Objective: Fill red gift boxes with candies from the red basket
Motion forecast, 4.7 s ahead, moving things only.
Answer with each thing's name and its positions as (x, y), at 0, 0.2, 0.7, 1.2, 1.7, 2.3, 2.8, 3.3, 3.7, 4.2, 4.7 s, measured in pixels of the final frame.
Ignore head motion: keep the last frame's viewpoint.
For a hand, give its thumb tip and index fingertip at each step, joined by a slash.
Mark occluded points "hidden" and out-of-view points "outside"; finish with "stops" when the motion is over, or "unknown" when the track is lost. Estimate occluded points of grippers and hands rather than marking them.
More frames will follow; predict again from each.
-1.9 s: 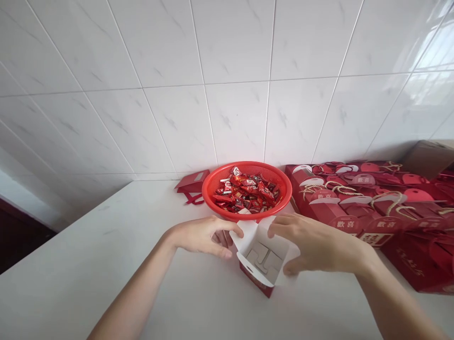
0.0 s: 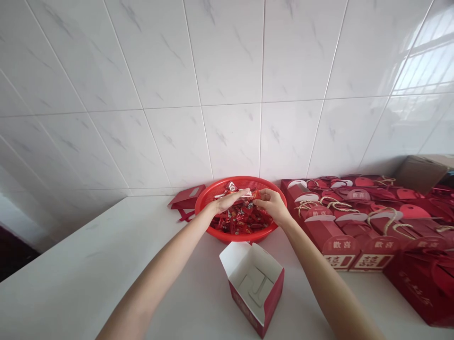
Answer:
handful of red wrapped candies: (255, 195) (255, 197) (270, 198) (269, 197) (267, 196) (257, 193) (265, 194) (266, 193) (252, 195) (237, 257) (256, 275)
right hand: (252, 202)/(254, 197) (256, 202)/(254, 196) (268, 189)/(270, 186) unknown

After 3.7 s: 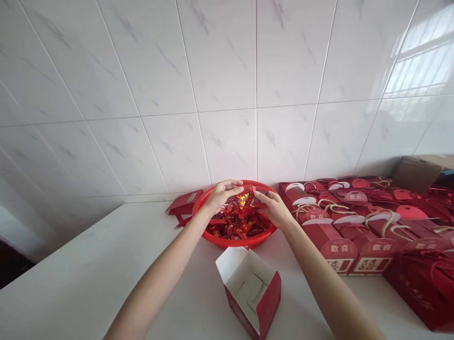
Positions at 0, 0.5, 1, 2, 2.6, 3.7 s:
red gift box with white interior and rounded flaps: (252, 293) (252, 293) (253, 301) (252, 301) (259, 304) (260, 301)
handful of red wrapped candies: (248, 199) (232, 264) (251, 282) (249, 299) hidden hidden
left hand: (244, 190)/(242, 185) (229, 264)/(225, 266) (227, 309)/(235, 267) (228, 312)/(234, 267) outside/(268, 323) (259, 301)/(251, 280)
right hand: (253, 191)/(250, 191) (235, 263)/(229, 263) (249, 271)/(260, 273) (261, 286)/(250, 269) (276, 283)/(266, 264) unknown

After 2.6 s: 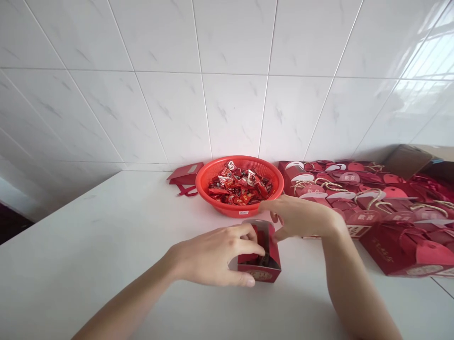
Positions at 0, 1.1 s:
left hand: (254, 286)/(268, 263) (260, 249)/(252, 236)

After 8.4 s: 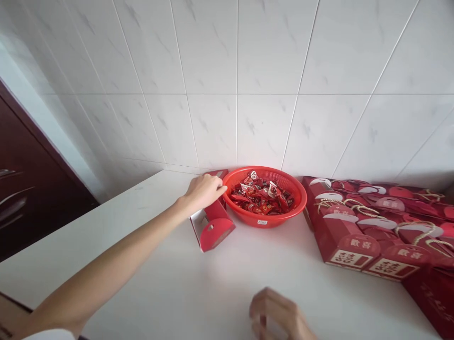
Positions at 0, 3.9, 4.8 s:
red gift box with white interior and rounded flaps: (212, 224) (218, 190) (218, 190)
left hand: (224, 186)/(215, 197) (232, 278)/(243, 277) (228, 277)/(235, 291)
right hand: (257, 312)/(247, 309) (271, 291)/(270, 275) (268, 302)/(265, 284)

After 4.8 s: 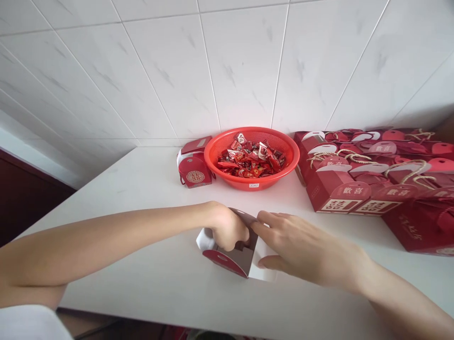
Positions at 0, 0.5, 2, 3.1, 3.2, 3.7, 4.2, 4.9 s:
red gift box with gold medallion and teal pattern: (233, 247) (231, 242) (266, 214) (237, 202) (239, 203) (244, 203) (246, 207) (248, 204)
right hand: (262, 260)/(259, 245) (264, 253)/(256, 237) (311, 168)/(273, 167) (263, 194)/(260, 159) (262, 197)/(261, 159) (266, 197)/(264, 157) (269, 190)/(263, 159) (276, 182)/(261, 150)

